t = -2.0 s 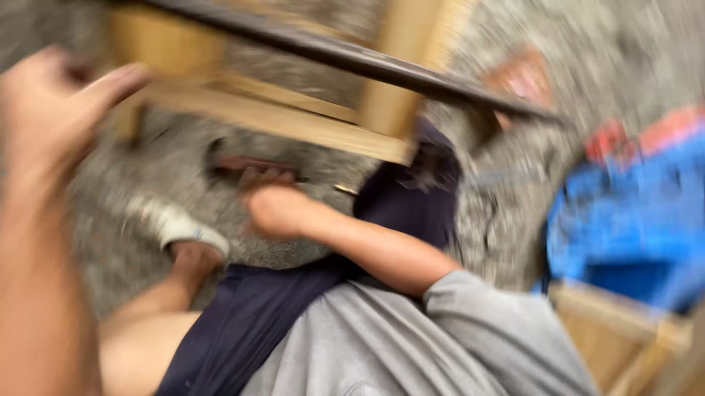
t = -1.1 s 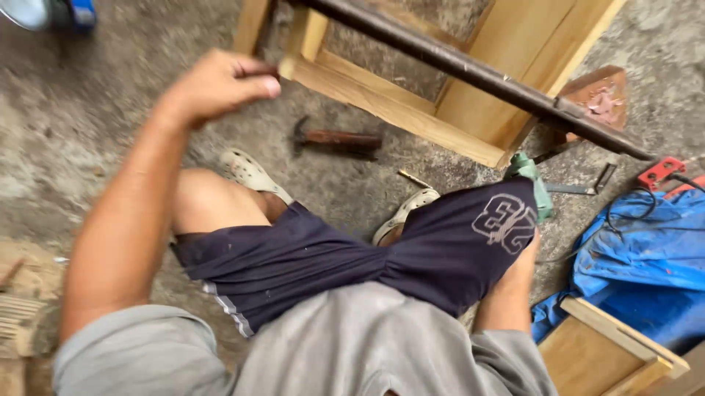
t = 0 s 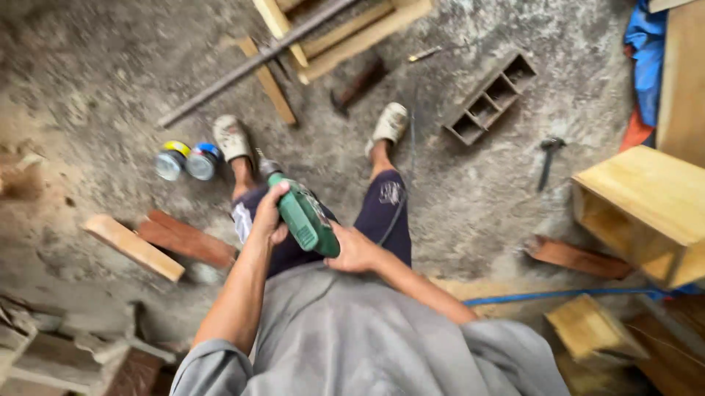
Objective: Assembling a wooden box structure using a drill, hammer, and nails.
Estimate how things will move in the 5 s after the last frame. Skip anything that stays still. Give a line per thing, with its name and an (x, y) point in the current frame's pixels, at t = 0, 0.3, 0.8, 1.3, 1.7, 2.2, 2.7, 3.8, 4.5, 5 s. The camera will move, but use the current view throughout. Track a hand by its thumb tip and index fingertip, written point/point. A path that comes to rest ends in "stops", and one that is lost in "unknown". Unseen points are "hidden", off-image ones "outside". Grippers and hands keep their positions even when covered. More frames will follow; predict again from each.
green electric drill: (302, 216) (305, 164) (315, 127) (322, 119) (323, 120) (325, 119) (325, 120) (329, 117) (331, 118) (335, 117)
left hand: (286, 185)/(298, 187) (322, 156)/(316, 145) (334, 128)/(329, 106) (342, 124)/(339, 98) (343, 126)/(341, 100) (345, 127)/(344, 99) (340, 123)/(337, 98) (345, 117)/(342, 96) (344, 120)/(339, 101) (345, 123)/(340, 99)
right hand: (327, 265)/(322, 220) (289, 212)/(319, 179) (288, 159)/(324, 146) (291, 151)/(327, 140) (291, 152)/(328, 141) (288, 148)/(327, 139) (291, 147)/(328, 138) (294, 146)/(330, 136) stops

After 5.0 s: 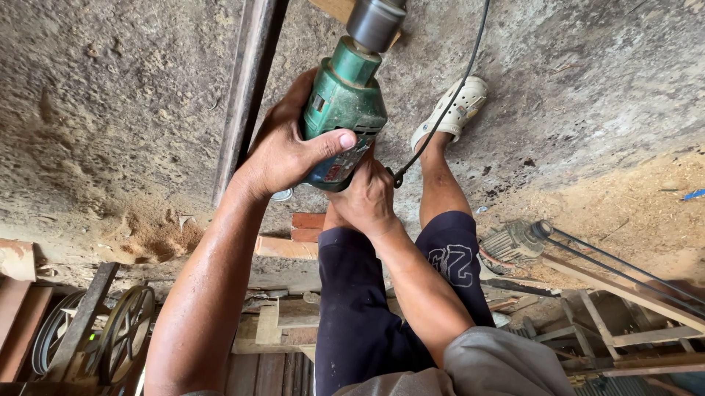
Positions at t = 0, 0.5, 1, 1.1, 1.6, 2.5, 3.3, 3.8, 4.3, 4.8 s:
green electric drill: (345, 108) (346, 108) (345, 106) (346, 105) (338, 109) (331, 119) (331, 122) (336, 117) (335, 121) (342, 119)
left hand: (356, 145)/(332, 67) (355, 146)/(326, 66) (354, 142)/(327, 61) (354, 140)/(327, 60) (344, 135)/(314, 69) (330, 152)/(312, 81) (330, 151)/(314, 82) (334, 145)/(316, 75) (336, 148)/(326, 78) (344, 146)/(334, 78)
right hand: (316, 179)/(361, 132) (315, 179)/(366, 128) (317, 179)/(365, 130) (318, 178)/(365, 132) (310, 178)/(365, 131) (312, 183)/(355, 140) (321, 187)/(358, 144) (316, 186)/(357, 142) (332, 184)/(369, 140) (333, 184)/(373, 139)

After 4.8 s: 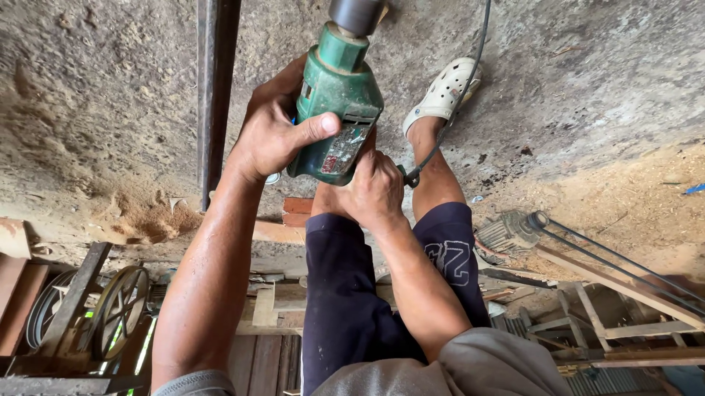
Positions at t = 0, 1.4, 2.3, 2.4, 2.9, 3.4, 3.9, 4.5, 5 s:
green electric drill: (337, 99) (341, 92) (345, 90) (346, 89) (337, 97) (401, 138) outside outside outside
left hand: (338, 129)/(329, 53) (346, 124)/(326, 40) (347, 120)/(329, 38) (348, 119)/(331, 36) (336, 126)/(320, 56) (387, 143)/(387, 113) outside outside outside
right hand: (328, 169)/(370, 121) (330, 166)/(369, 121) (332, 164)/(377, 115) (333, 163)/(377, 114) (320, 167)/(364, 127) (381, 169)/(408, 120) outside outside outside

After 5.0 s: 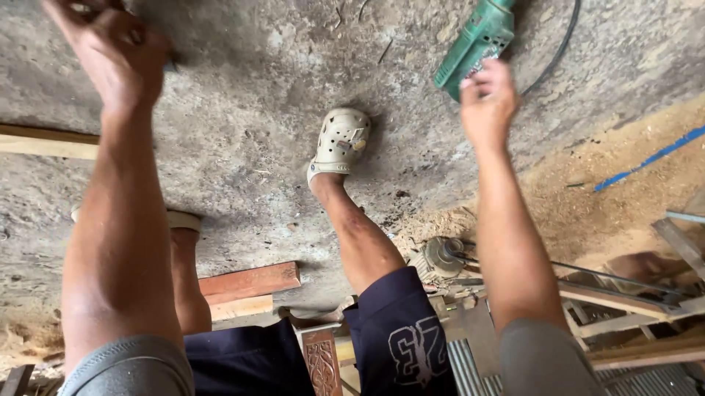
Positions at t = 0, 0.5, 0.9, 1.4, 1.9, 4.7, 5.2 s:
claw hammer with wooden handle: (124, 38) (124, 38) (124, 38) (124, 38) (200, 135) outside outside
left hand: (136, 27)/(138, 23) (223, 70)/(228, 61) (251, 70)/(249, 55) (84, 101)/(76, 100) outside unknown

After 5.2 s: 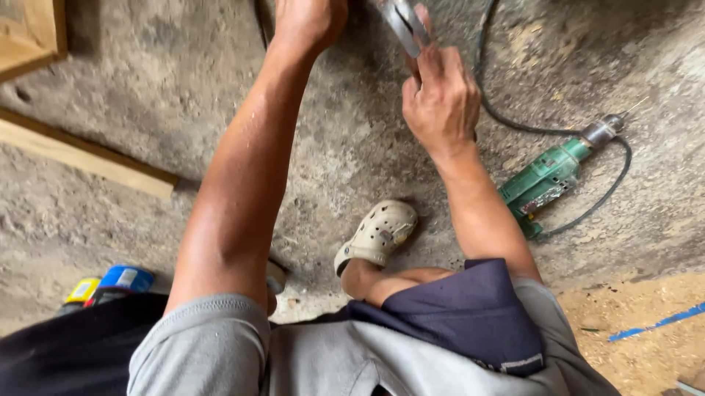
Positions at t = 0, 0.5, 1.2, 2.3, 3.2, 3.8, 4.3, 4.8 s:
claw hammer with wooden handle: (412, 42) (407, 34) (440, 17) outside outside (84, 131) (135, 142) (143, 143)
small metal nail: hidden hidden (404, 45) hidden hidden (192, 172) (196, 164) (199, 163)
right hand: (418, 69)/(420, 25) (415, 67)/(414, 15) (407, 44)/(423, 16) (494, 9)/outside (36, 103)/(19, 35) (75, 151)/(59, 140) (112, 153)/(118, 155) (116, 153)/(126, 158)

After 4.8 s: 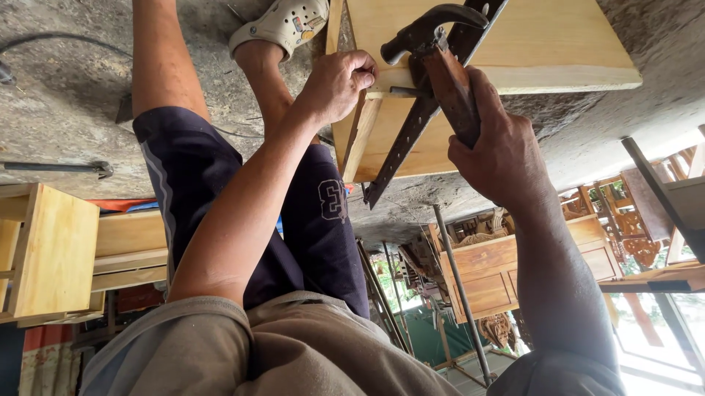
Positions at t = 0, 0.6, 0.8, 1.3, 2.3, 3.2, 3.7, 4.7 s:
claw hammer with wooden handle: (447, 81) (434, 75) (451, 66) (464, 40) (457, 36) outside (422, 62) (488, 39)
left hand: (374, 76)/(373, 77) (375, 77)/(377, 76) (370, 80)/(372, 78) (366, 141)/(354, 125) (371, 135)/(356, 124) (373, 132)/(358, 121) (378, 127)/(363, 114) (348, 98)/(358, 84)
right hand: (459, 141)/(473, 66) (460, 134)/(469, 52) (475, 130)/(484, 47) (478, 102)/(489, 5) (492, 97)/(485, 6) (514, 23)/outside (452, 103)/(453, 20) (495, 113)/(532, 6)

